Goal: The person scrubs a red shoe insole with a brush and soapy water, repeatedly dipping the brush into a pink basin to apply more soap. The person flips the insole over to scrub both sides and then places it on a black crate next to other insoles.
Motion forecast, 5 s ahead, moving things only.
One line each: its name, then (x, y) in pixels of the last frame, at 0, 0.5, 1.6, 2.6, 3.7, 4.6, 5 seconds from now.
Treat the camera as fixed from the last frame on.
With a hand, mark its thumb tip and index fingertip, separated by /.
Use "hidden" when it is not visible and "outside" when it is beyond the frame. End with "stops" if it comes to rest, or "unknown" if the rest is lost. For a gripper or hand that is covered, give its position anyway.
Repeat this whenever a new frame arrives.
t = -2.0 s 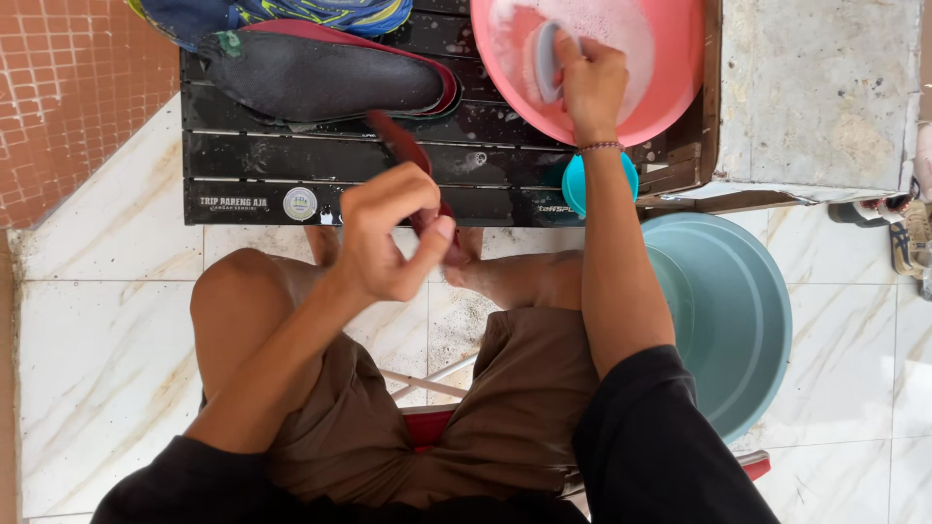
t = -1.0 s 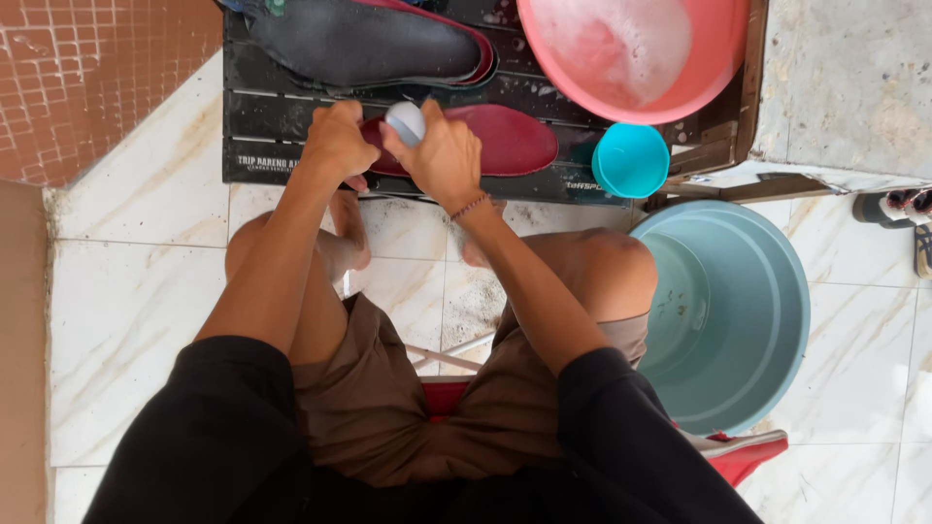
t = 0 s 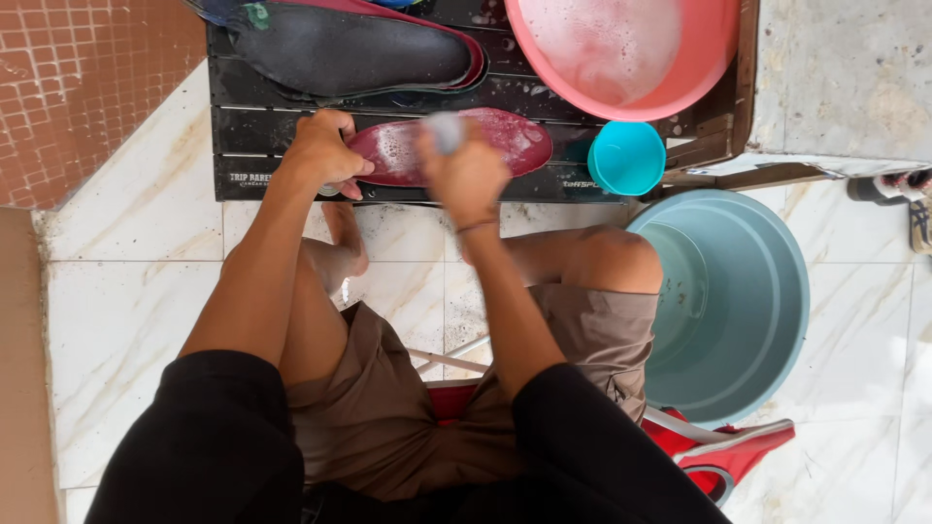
grey-handled scrub brush: (446, 135) (502, 140) (521, 106) (494, 118) (404, 133) (448, 129) (410, 145)
left hand: (370, 166)/(359, 154) (370, 170)/(360, 153) (372, 175)/(360, 147) (361, 172)/(353, 133) (367, 172)/(357, 150) (359, 158)/(354, 154) (342, 140)/(327, 130)
right hand: (424, 135)/(459, 136) (483, 133)/(516, 140) (503, 95)/(536, 108) (473, 124)/(515, 113) (383, 136)/(415, 109) (428, 133)/(454, 104) (392, 149)/(409, 113)

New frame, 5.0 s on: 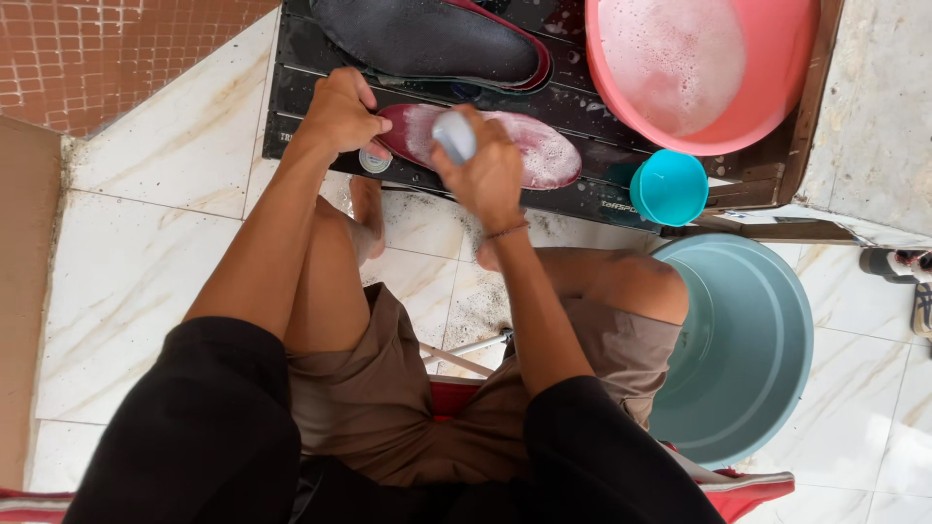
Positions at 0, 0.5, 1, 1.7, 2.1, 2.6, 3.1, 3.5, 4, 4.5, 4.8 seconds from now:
red shoe insole: (478, 147) (498, 141) (494, 144) (491, 148) (491, 146) (497, 148) (496, 149) (493, 151) (492, 150) (492, 152) (484, 149)
grey-handled scrub brush: (454, 138) (429, 126) (480, 145) (483, 139) (540, 142) (536, 142) (537, 135) (564, 140) (564, 137) (557, 141) (461, 128)
left hand: (388, 121)/(375, 108) (393, 124)/(394, 117) (401, 119)/(399, 115) (399, 121)/(399, 120) (399, 124)/(400, 118) (400, 130)/(404, 124) (397, 131)/(402, 122) (391, 130)/(399, 124) (384, 126)/(394, 124) (388, 125)/(391, 122) (379, 126)/(386, 122)
right hand: (436, 139)/(459, 107) (409, 125)/(432, 99) (451, 144)/(485, 137) (460, 132)/(485, 131) (521, 131)/(560, 132) (518, 125)/(543, 136) (517, 122)/(548, 134) (544, 125)/(573, 140) (546, 124)/(572, 138) (536, 128)/(567, 138) (441, 124)/(471, 121)

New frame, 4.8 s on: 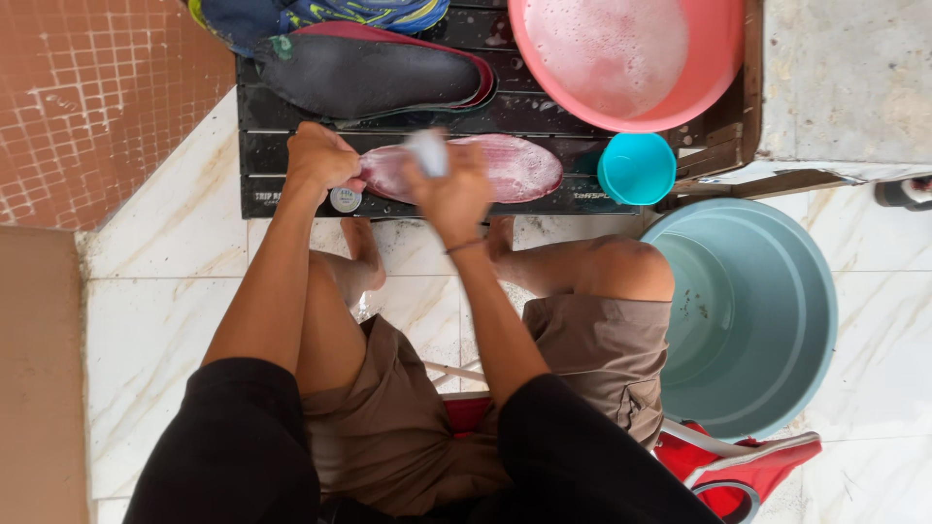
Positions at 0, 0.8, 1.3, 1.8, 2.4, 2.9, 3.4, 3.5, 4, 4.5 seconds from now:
red shoe insole: (459, 169) (456, 169) (457, 171) (459, 176) (455, 178) (449, 178) (442, 176) (450, 176) (445, 178) (438, 175)
grey-handled scrub brush: (428, 154) (412, 148) (390, 154) (370, 176) (443, 185) (458, 172) (488, 169) (529, 171) (543, 175) (514, 162)
left hand: (355, 167)/(360, 163) (362, 166)/(365, 164) (357, 166)/(366, 163) (346, 165)/(353, 154) (356, 173)/(333, 143) (349, 165)/(327, 155) (350, 175)/(343, 159) (361, 181)/(355, 163) (352, 178)/(335, 168) (347, 187)/(331, 185)
right hand: (409, 154)/(437, 146) (392, 147)/(425, 134) (372, 155)/(408, 132) (344, 183)/(375, 153) (421, 190)/(456, 179) (442, 172)/(472, 165) (467, 169)/(506, 149) (514, 161)/(549, 146) (522, 167)/(564, 160) (494, 158)/(531, 147)

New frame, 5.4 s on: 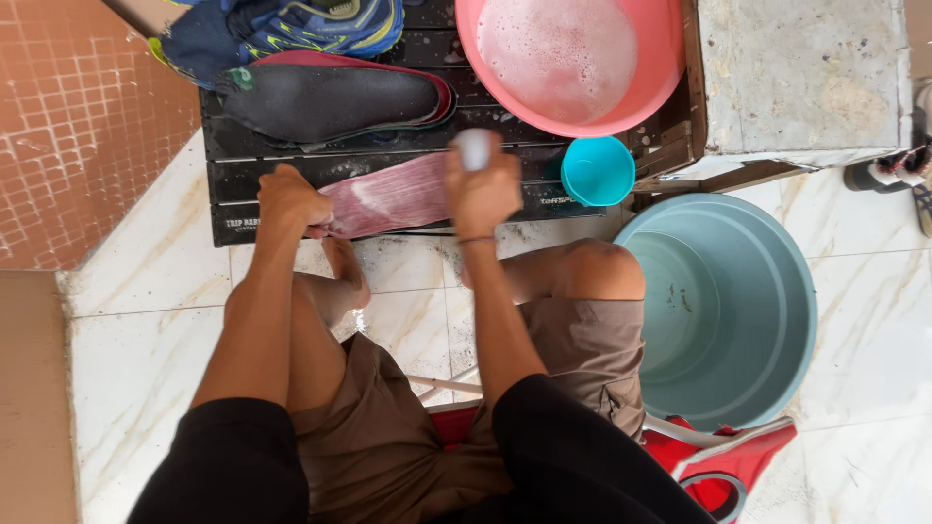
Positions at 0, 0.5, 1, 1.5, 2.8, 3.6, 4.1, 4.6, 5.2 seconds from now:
red shoe insole: (409, 192) (412, 195) (416, 195) (415, 192) (421, 197) (432, 198) (427, 192) (424, 198) (419, 198)
grey-handled scrub brush: (473, 151) (448, 156) (435, 178) (435, 174) (421, 206) (343, 206) (344, 199) (341, 214) (405, 190)
left hand: (336, 216)/(308, 213) (331, 216)/(310, 212) (339, 218)/(313, 212) (329, 218)/(324, 205) (314, 213)/(298, 188) (320, 206)/(306, 189) (322, 201)/(302, 188) (321, 206)/(303, 195) (315, 208)/(296, 200)
right hand: (453, 150)/(489, 139) (426, 155)/(463, 144) (412, 176)/(448, 177) (414, 170)/(449, 158) (393, 211)/(434, 200) (321, 215)/(339, 181) (325, 205)/(356, 175) (319, 228)/(337, 192) (379, 200)/(418, 201)

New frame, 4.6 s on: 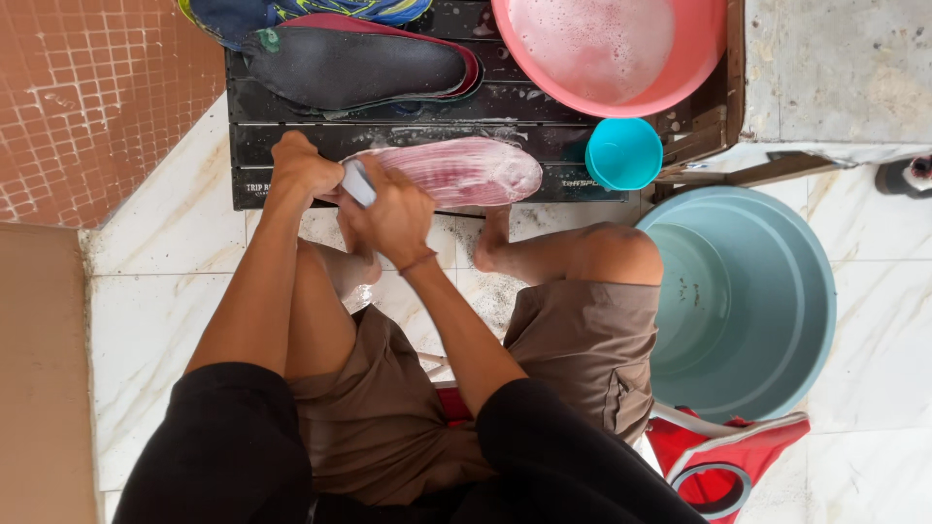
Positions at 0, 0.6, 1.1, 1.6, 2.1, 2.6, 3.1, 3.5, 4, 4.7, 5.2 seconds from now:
red shoe insole: (441, 173) (436, 173) (435, 172) (455, 153) (415, 168) (434, 171) (437, 165) (443, 154) (446, 156) (439, 156) (438, 157)
grey-handled scrub brush: (358, 183) (424, 163) (407, 169) (526, 122) (574, 124) (563, 110) (571, 36) (472, 95) (454, 135) (505, 119) (474, 111)
left hand: (338, 175)/(321, 164) (332, 177)/(313, 169) (339, 176)/(327, 164) (383, 132)/(389, 104) (304, 163)/(321, 161) (367, 200)/(355, 170) (366, 191)/(356, 160) (382, 164)/(365, 146) (376, 180)/(362, 162) (371, 180)/(358, 163) (360, 185)/(356, 160)
right hand: (336, 196)/(355, 161) (397, 171)/(436, 175) (383, 174)/(415, 155) (498, 103)/(520, 99) (568, 94)/(569, 108) (553, 84)/(561, 114) (548, 24)/(600, 26) (463, 81)/(466, 63) (439, 140)/(468, 117) (486, 121)/(515, 107) (450, 109)/(481, 101)

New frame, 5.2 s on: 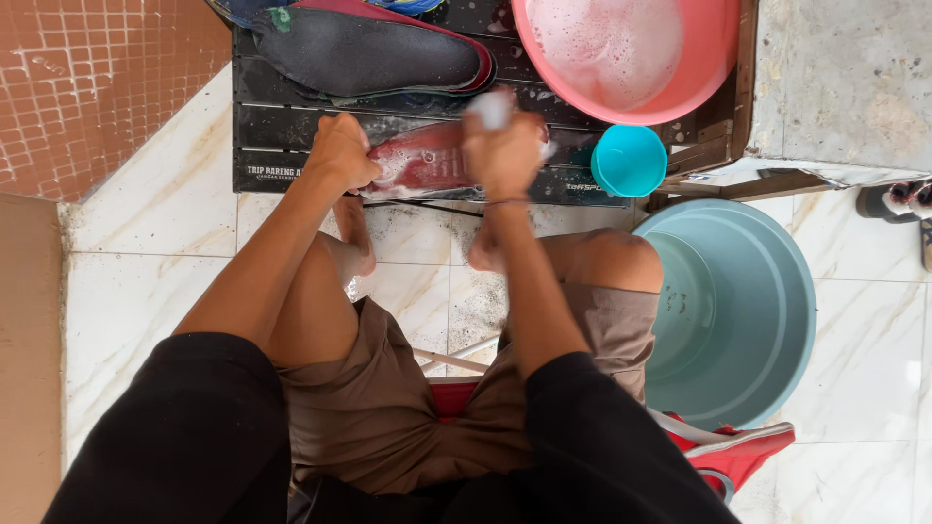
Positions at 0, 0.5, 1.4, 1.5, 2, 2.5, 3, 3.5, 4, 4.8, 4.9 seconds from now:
red shoe insole: (451, 156) (453, 156) (450, 158) (452, 155) (450, 158) (449, 158) (449, 154) (450, 158) (444, 160) (496, 140) (499, 140)
grey-handled scrub brush: (492, 112) (441, 131) (458, 150) (393, 167) (433, 155) (474, 143) (496, 137) (516, 131) (516, 133) (456, 135) (459, 135)
left hand: (371, 178)/(368, 153) (375, 174)/(364, 160) (376, 177)/(363, 162) (371, 175)/(361, 159) (368, 176)/(358, 161) (375, 179)/(367, 163) (379, 176)/(365, 164) (379, 183)/(368, 168) (376, 181)/(362, 168) (410, 156)/(399, 160) (417, 152)/(406, 164)
right hand: (469, 108)/(500, 102) (423, 136)/(452, 116) (435, 149)/(467, 148) (374, 168)/(399, 144) (406, 156)/(435, 148) (457, 141)/(487, 140) (474, 131)/(506, 149) (491, 125)/(519, 125) (495, 125)/(531, 110) (433, 127)/(457, 111) (437, 128)/(460, 113)

